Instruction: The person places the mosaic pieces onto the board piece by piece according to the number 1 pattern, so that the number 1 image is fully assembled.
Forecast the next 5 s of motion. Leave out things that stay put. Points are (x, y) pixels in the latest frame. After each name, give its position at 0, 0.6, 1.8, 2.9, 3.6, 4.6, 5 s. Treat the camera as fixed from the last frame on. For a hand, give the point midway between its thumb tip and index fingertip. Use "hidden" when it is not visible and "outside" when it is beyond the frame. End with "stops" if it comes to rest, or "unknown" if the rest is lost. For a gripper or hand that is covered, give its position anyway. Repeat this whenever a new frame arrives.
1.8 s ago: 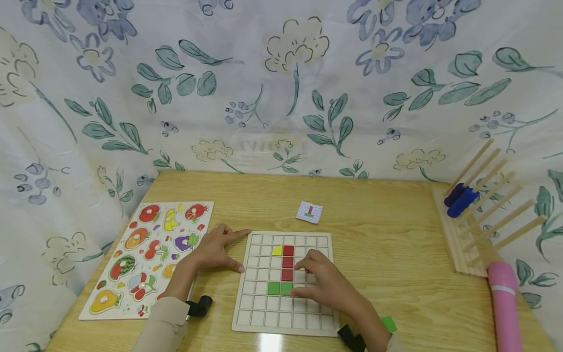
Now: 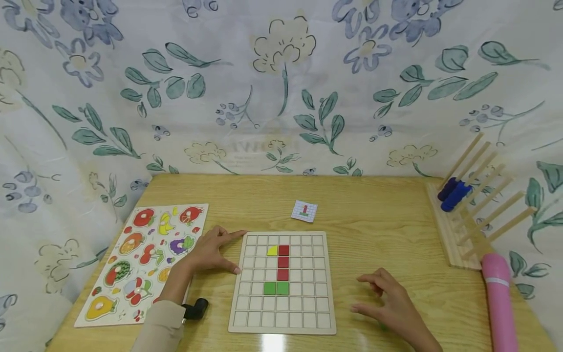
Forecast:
green square mosaic tile: (383, 321) (383, 321) (384, 318) (386, 305) (374, 288) (357, 279) (350, 278)
right hand: (348, 294) (364, 303) (377, 316) (377, 308) (367, 291) (348, 282) (341, 282)

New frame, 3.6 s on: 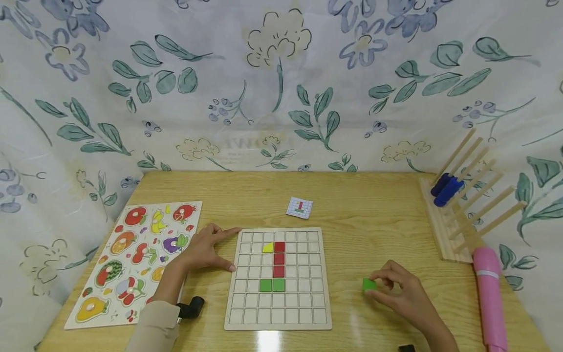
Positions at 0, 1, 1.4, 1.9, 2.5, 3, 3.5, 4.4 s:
green square mosaic tile: (369, 285) (353, 276) (346, 275) (337, 274) (327, 273) (316, 274) (305, 276) (293, 278)
right hand: (362, 287) (344, 279) (337, 279) (329, 278) (318, 277) (307, 278) (297, 279) (285, 282)

